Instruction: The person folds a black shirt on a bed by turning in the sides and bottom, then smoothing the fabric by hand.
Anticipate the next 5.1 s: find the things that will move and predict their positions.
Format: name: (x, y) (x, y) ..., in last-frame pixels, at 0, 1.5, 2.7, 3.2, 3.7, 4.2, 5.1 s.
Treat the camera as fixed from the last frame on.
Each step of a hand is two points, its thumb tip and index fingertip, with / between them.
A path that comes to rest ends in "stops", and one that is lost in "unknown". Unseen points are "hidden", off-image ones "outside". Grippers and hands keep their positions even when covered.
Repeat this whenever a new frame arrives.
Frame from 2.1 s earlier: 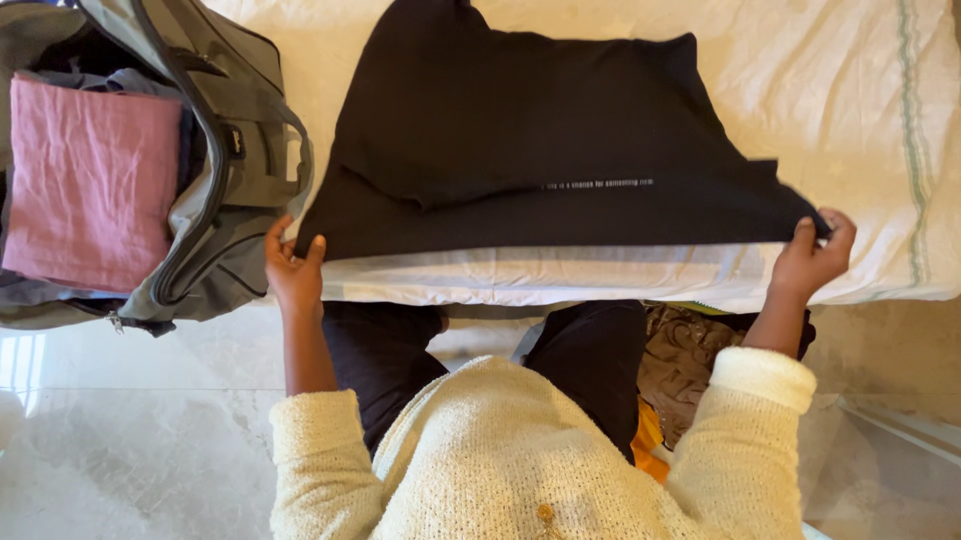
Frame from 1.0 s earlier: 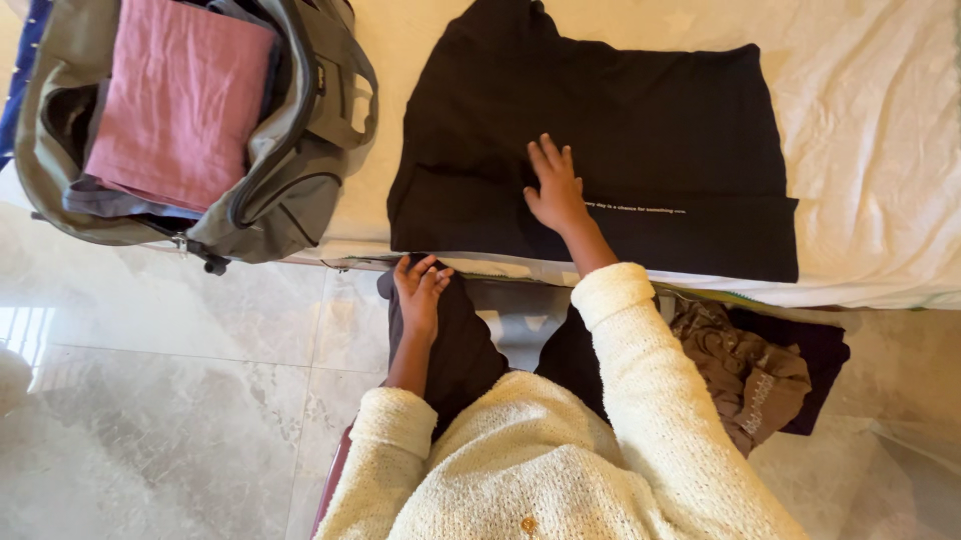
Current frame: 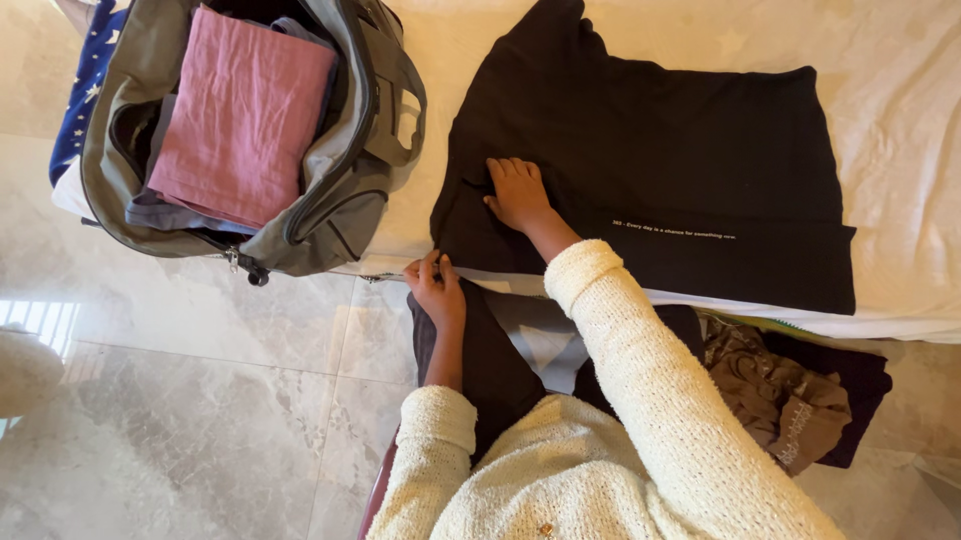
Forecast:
left hand: (445, 255)/(439, 250) (449, 245)/(432, 245) (430, 242)/(414, 244) (421, 247)/(410, 248) (578, 295)/(590, 277) (620, 247)/(624, 217) (621, 247)/(626, 214)
right hand: (487, 200)/(488, 162) (617, 213)/(620, 198) (763, 243)/(767, 222) (798, 227)/(795, 223) (719, 261)/(752, 248) (778, 265)/(781, 257) (748, 236)/(769, 227)

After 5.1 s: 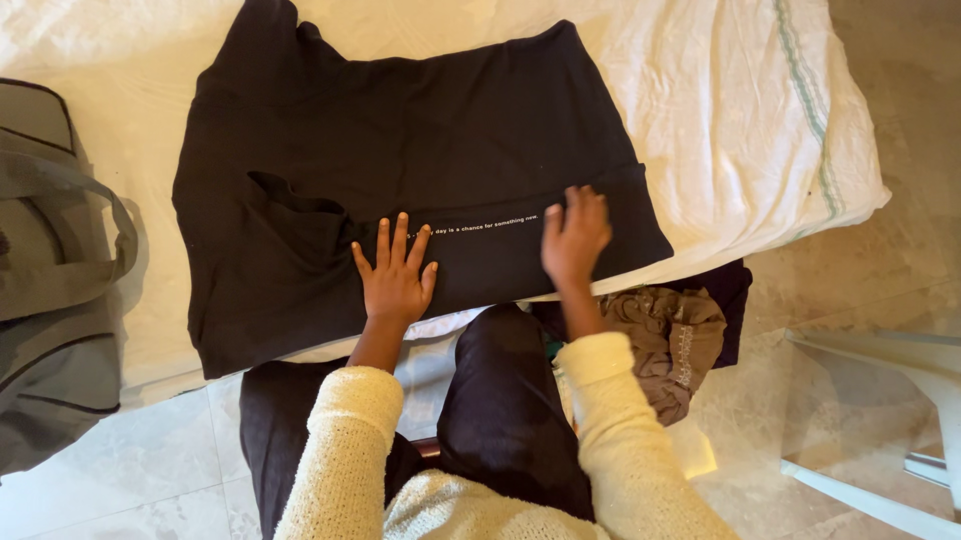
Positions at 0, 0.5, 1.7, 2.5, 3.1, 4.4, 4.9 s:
black T-shirt with white text: (413, 187) (415, 187) (407, 194) (404, 194) (407, 192) (406, 185) (390, 192)
left hand: (432, 265)/(424, 227) (422, 274)/(408, 234) (199, 276)/(195, 271) (255, 226)/(241, 207) (237, 210)/(218, 219) (242, 259)/(216, 247) (235, 275)/(232, 258)
right hand: (555, 206)/(574, 188) (522, 212)/(556, 184) (530, 211)/(560, 185) (528, 211)/(558, 185) (534, 210)/(564, 186) (328, 227)/(318, 189) (357, 222)/(341, 221)

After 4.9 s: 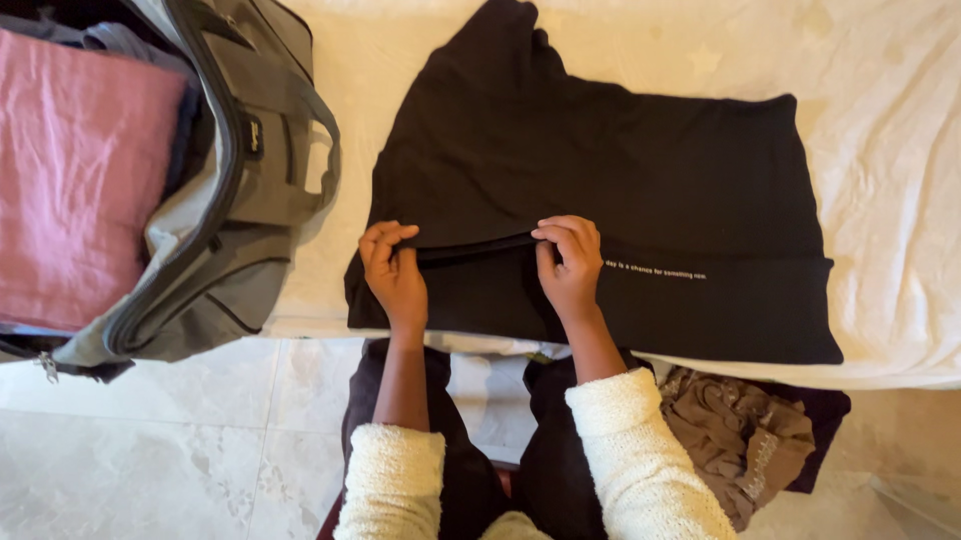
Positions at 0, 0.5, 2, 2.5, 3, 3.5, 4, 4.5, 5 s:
left hand: (407, 247)/(415, 231) (388, 284)/(403, 274) (399, 229)/(399, 224) (407, 257)/(416, 235) (428, 260)/(422, 234) (464, 270)/(450, 239) (408, 258)/(404, 229) (410, 279)/(382, 245) (399, 281)/(378, 251)
right hand: (544, 238)/(539, 233) (514, 308)/(501, 300) (545, 280)/(558, 245) (511, 296)/(512, 263) (518, 300)/(536, 269) (504, 301)/(528, 262) (504, 319)/(522, 297) (510, 306)/(531, 281) (513, 303)/(515, 292)

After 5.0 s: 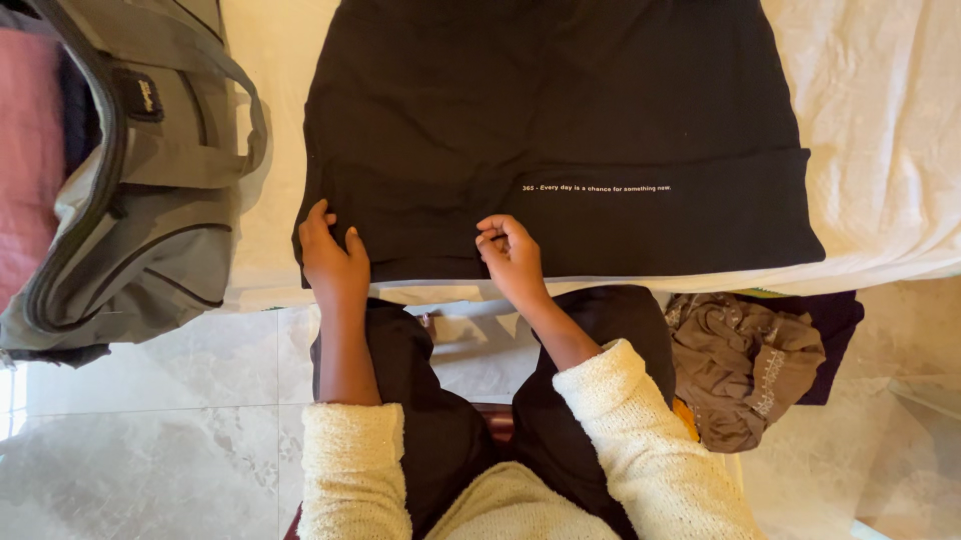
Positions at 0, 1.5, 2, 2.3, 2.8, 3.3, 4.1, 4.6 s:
black T-shirt with white text: (553, 138) (558, 135) (573, 128) (558, 149) (565, 111) (557, 181) (546, 179) (543, 185)
left hand: (351, 230)/(323, 201) (378, 140)/(348, 114) (382, 9)/outside outside outside (377, 167)/(379, 148) (372, 188)/(361, 182) (376, 214)/(359, 179)
right hand: (476, 236)/(478, 225) (567, 187)/(603, 156) (576, 184)/(609, 155) (570, 184)/(600, 156) (563, 187)/(593, 154) (562, 208)/(592, 176) stops

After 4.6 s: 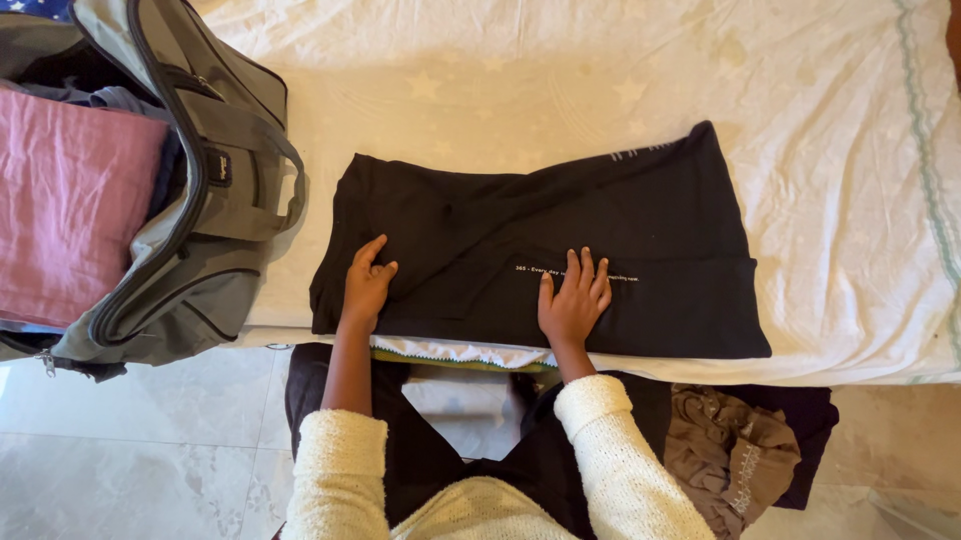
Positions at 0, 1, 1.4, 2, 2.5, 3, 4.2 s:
left hand: (397, 264)/(387, 234) (355, 163)/(348, 164) (509, 246)/(498, 208) (510, 244)/(496, 215) (511, 247)/(496, 216) (494, 241)/(483, 216) (471, 270)/(466, 256)
right hand: (547, 275)/(573, 251) (550, 278)/(578, 254) (550, 278)/(577, 256) (620, 221)/(635, 211) (685, 153)/(710, 141) (688, 244)/(718, 238) (706, 265)/(755, 266)

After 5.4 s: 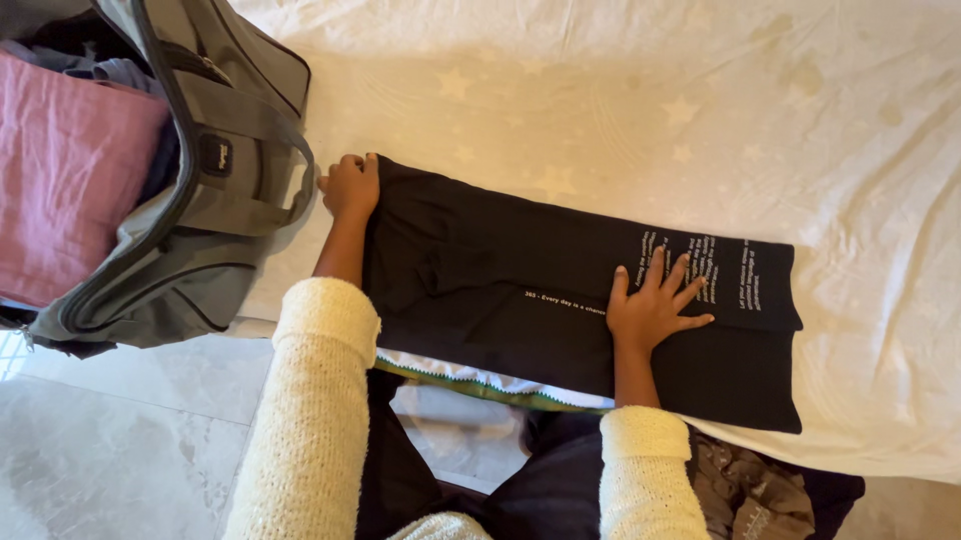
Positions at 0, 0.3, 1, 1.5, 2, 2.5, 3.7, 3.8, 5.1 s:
black T-shirt with white text: (571, 300) (571, 300) (562, 299) (559, 298) (551, 310) (561, 306) (557, 306) (556, 303) (553, 300)
left hand: (374, 157)/(361, 165) (368, 146)/(356, 154) (374, 196)/(354, 170) (403, 306)/(394, 294) (399, 338)/(401, 334) (379, 326)/(374, 316) (402, 328)/(404, 321) (404, 329)/(406, 322) (411, 316)/(409, 308)
right hand: (622, 270)/(661, 250) (624, 271)/(662, 251) (626, 269)/(664, 250) (634, 271)/(664, 252) (600, 299)/(630, 276) (476, 319)/(477, 287) (464, 351)/(466, 320) (468, 353)/(469, 325) (645, 308)/(661, 297)

